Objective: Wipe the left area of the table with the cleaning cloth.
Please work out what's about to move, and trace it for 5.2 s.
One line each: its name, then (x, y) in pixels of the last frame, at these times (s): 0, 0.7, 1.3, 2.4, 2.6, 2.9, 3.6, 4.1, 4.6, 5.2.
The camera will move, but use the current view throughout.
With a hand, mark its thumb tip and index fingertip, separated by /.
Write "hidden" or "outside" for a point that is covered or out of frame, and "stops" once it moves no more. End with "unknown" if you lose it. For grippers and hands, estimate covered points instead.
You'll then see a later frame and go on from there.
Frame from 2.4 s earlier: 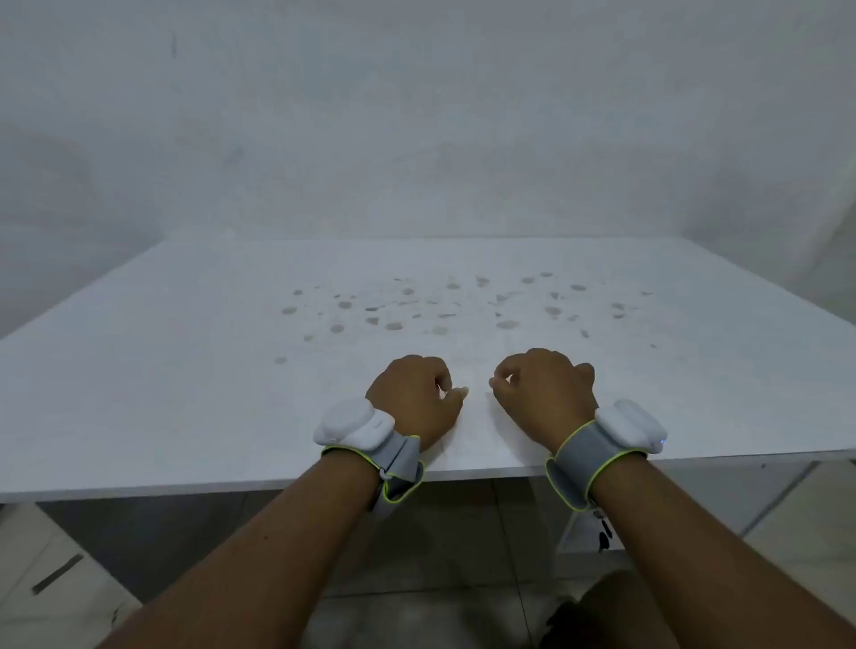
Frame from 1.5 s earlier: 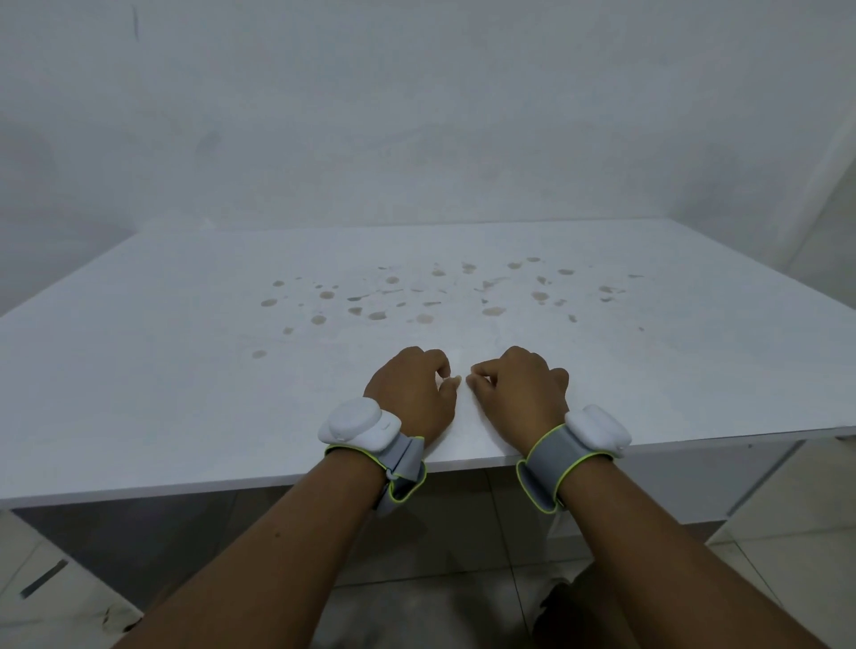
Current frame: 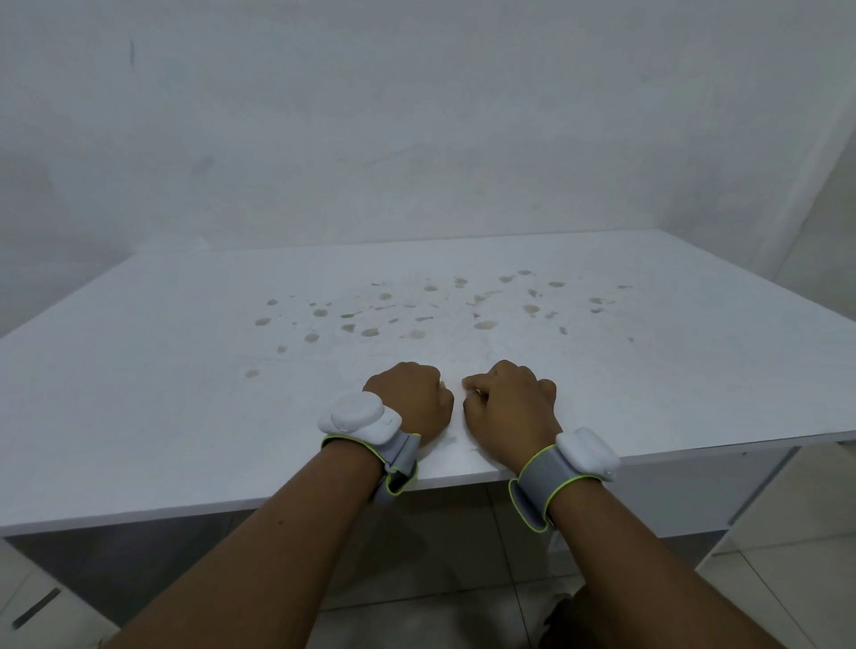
white cleaning cloth: (457, 408) (424, 406) (419, 405) (416, 409) (414, 407) (419, 407) (417, 407) (416, 406) (417, 407) (421, 399)
left hand: (442, 374)/(426, 394) (374, 362)/(356, 390) (372, 370)/(363, 367) (378, 395)/(383, 366) (378, 388)/(381, 363) (391, 392)/(389, 361) (381, 394)/(381, 362) stops
right hand: (473, 383)/(462, 380) (458, 383)/(461, 376) (467, 372)/(477, 368) (451, 384)/(462, 397) (435, 379)/(464, 397) (437, 386)/(464, 395) (447, 380)/(457, 392) (462, 370)/(466, 379) (440, 386)/(458, 386) (452, 377)/(470, 374)

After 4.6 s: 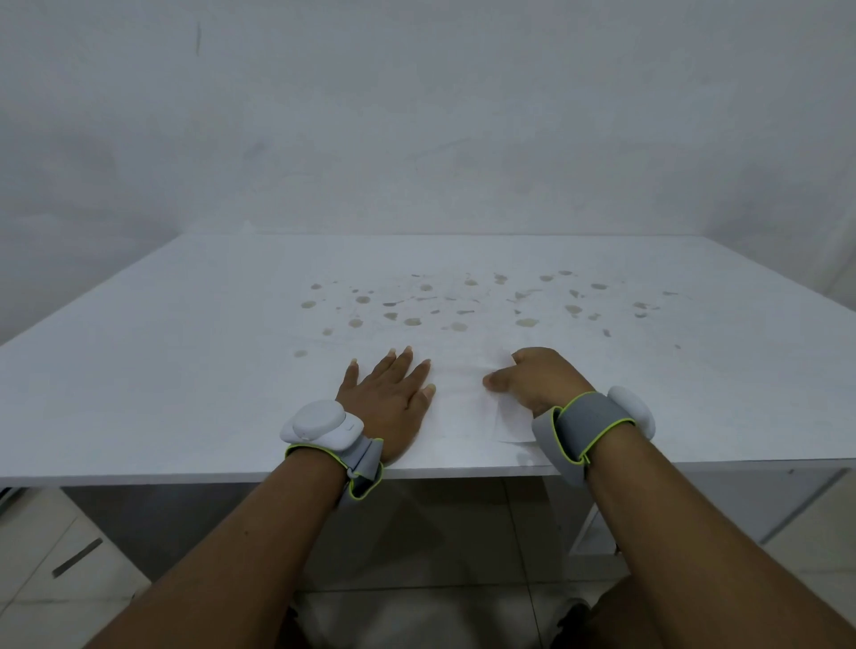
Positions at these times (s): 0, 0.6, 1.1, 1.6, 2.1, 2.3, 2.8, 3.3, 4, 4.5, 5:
white cleaning cloth: (460, 397) (464, 390) (462, 390) (464, 390) (472, 393) (478, 390) (479, 392) (474, 391) (455, 392) (395, 393) (327, 391)
left hand: (427, 383)/(426, 353) (427, 383)/(426, 353) (427, 383)/(426, 353) (427, 383)/(427, 354) (427, 381)/(420, 353) (423, 383)/(417, 352) (420, 381)/(414, 347) (457, 384)/(430, 348) (442, 398)/(406, 352) (378, 395)/(345, 352) (309, 396)/(277, 354)
right hand: (485, 379)/(502, 380) (497, 371)/(512, 370) (485, 373)/(493, 371) (506, 339)/(496, 368) (538, 372)/(539, 387) (565, 365)/(557, 365) (585, 379)/(580, 368) (502, 377)/(518, 368) (466, 394)/(501, 356) (403, 391)/(445, 351) (338, 395)/(385, 348)

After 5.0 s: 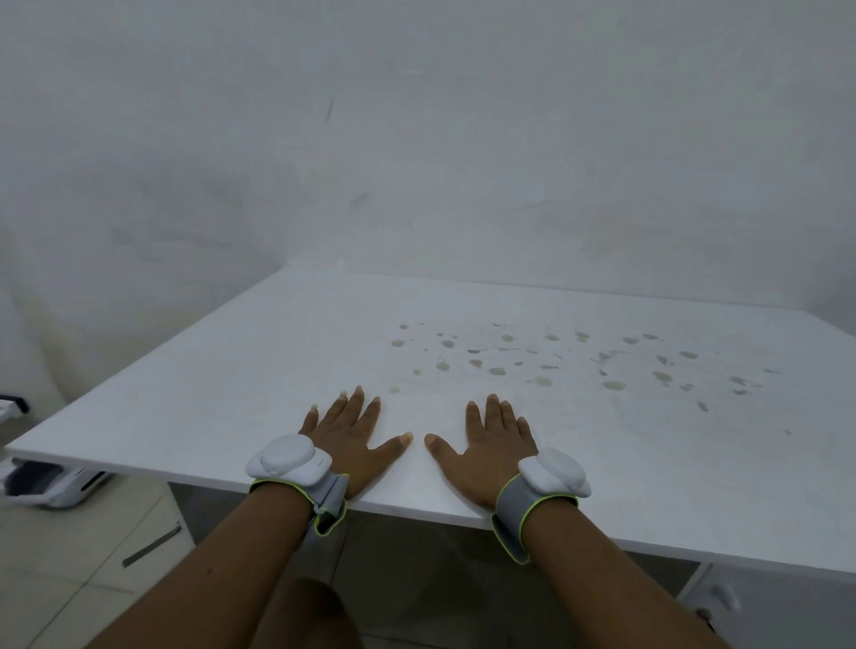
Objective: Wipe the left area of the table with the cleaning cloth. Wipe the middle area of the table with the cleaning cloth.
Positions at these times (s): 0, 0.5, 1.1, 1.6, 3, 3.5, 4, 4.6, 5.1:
white cleaning cloth: (419, 430) (412, 425) (418, 426) (418, 417) (419, 369) (422, 356) (426, 345) (432, 331) (434, 323)
left hand: (405, 433)/(375, 389) (393, 413)/(371, 383) (410, 425)/(373, 383) (412, 418)/(388, 378) (415, 367)/(392, 339) (419, 353)/(397, 329) (421, 342)/(403, 322) (427, 330)/(407, 313) (429, 322)/(411, 305)
right hand: (431, 435)/(473, 395) (434, 418)/(461, 389) (429, 423)/(462, 390) (428, 415)/(453, 384) (427, 363)/(452, 342) (429, 350)/(454, 332) (430, 339)/(454, 325) (435, 327)/(458, 314) (438, 318)/(458, 307)

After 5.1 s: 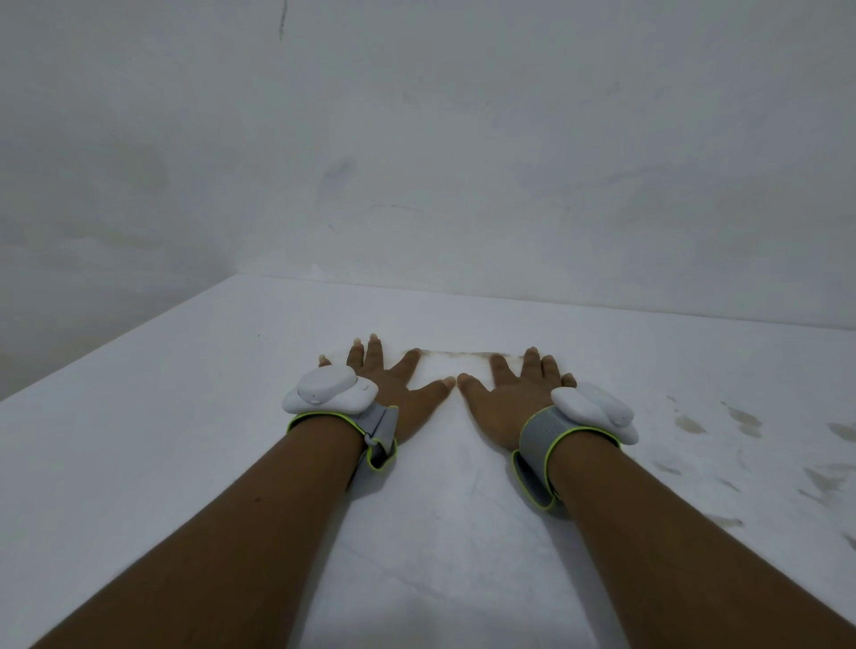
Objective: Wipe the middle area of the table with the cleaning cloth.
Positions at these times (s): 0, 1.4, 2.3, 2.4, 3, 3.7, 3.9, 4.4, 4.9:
white cleaning cloth: (456, 379) (466, 350) (497, 450) (503, 463) (551, 597) outside outside outside outside
left hand: (447, 380)/(417, 344) (462, 354)/(429, 323) (500, 464)/(443, 393) (506, 482)/(445, 406) (548, 625)/(460, 491) outside/(542, 618) outside/(569, 631) outside outside
right hand: (464, 374)/(496, 348) (475, 352)/(502, 331) (514, 453)/(550, 411) (522, 470)/(559, 424) (581, 617)/(627, 522) outside outside outside outside

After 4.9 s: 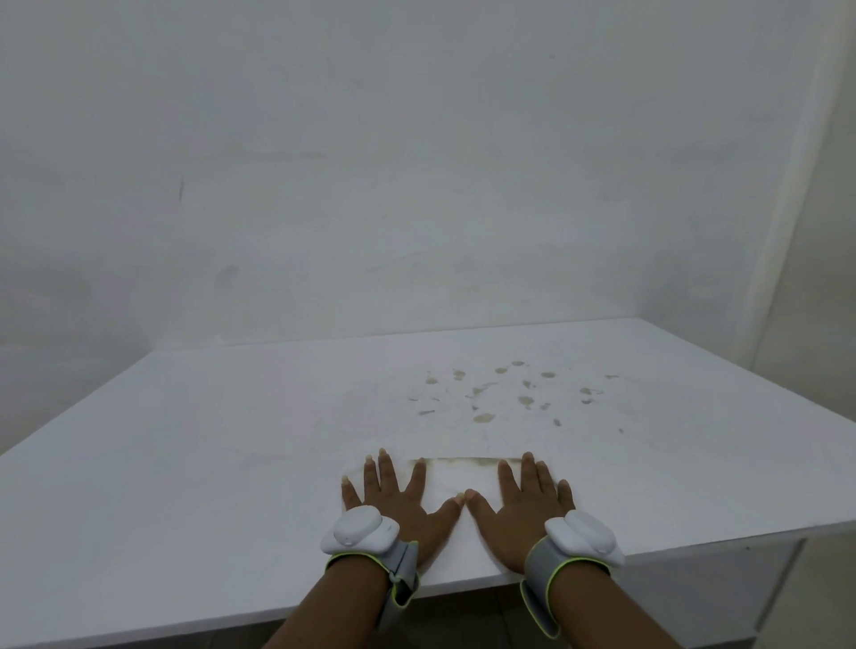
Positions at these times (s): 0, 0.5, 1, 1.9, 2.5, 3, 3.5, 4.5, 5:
white cleaning cloth: (460, 491) (458, 488) (453, 472) (441, 446) (434, 427) (434, 407) (438, 390) (444, 363) (446, 356)
left hand: (458, 494)/(417, 450) (454, 488)/(417, 446) (454, 468)/(419, 430) (439, 441)/(411, 411) (434, 422)/(407, 396) (435, 404)/(410, 382) (439, 385)/(414, 367) (445, 359)/(423, 349) (445, 356)/(426, 342)
right hand: (471, 485)/(506, 451) (468, 475)/(501, 444) (463, 458)/(489, 430) (450, 432)/(472, 409) (443, 414)/(465, 394) (442, 398)/(463, 381) (446, 382)/(465, 367) (451, 355)/(465, 345) (453, 349)/(468, 339)

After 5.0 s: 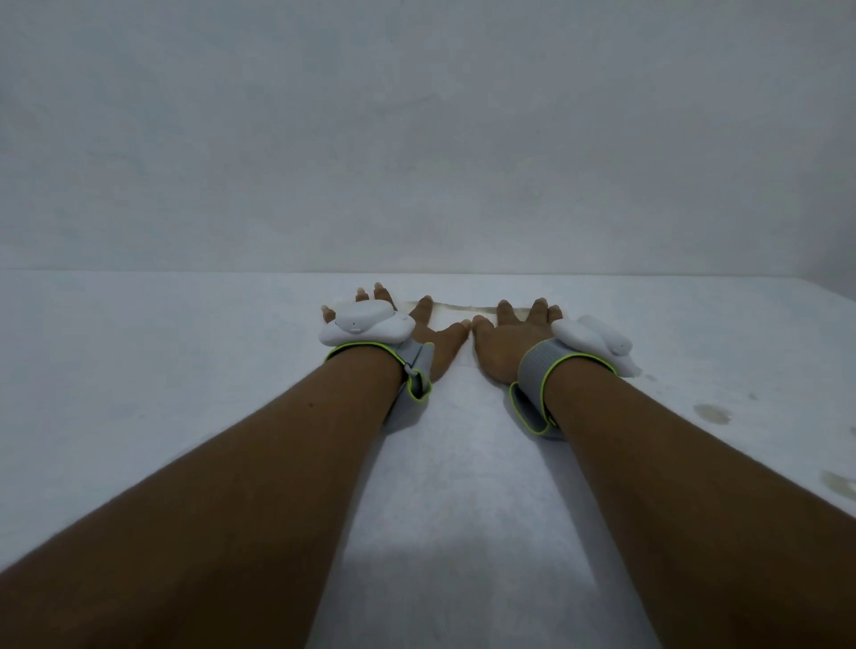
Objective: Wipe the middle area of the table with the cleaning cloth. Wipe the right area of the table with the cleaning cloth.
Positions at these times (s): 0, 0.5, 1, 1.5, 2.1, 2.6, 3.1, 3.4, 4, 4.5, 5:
white cleaning cloth: (463, 328) (474, 365) (496, 466) (516, 596) outside outside outside outside outside outside outside
left hand: (460, 328)/(424, 293) (480, 371)/(434, 326) (506, 484)/(437, 390) outside/(434, 475) outside/(431, 612) outside outside outside outside outside/(597, 590) outside/(567, 514)
right hand: (482, 319)/(509, 298) (494, 363)/(525, 334) (523, 461)/(566, 410) (563, 597)/(613, 502) outside/(682, 648) outside outside outside outside outside outside/(778, 563)

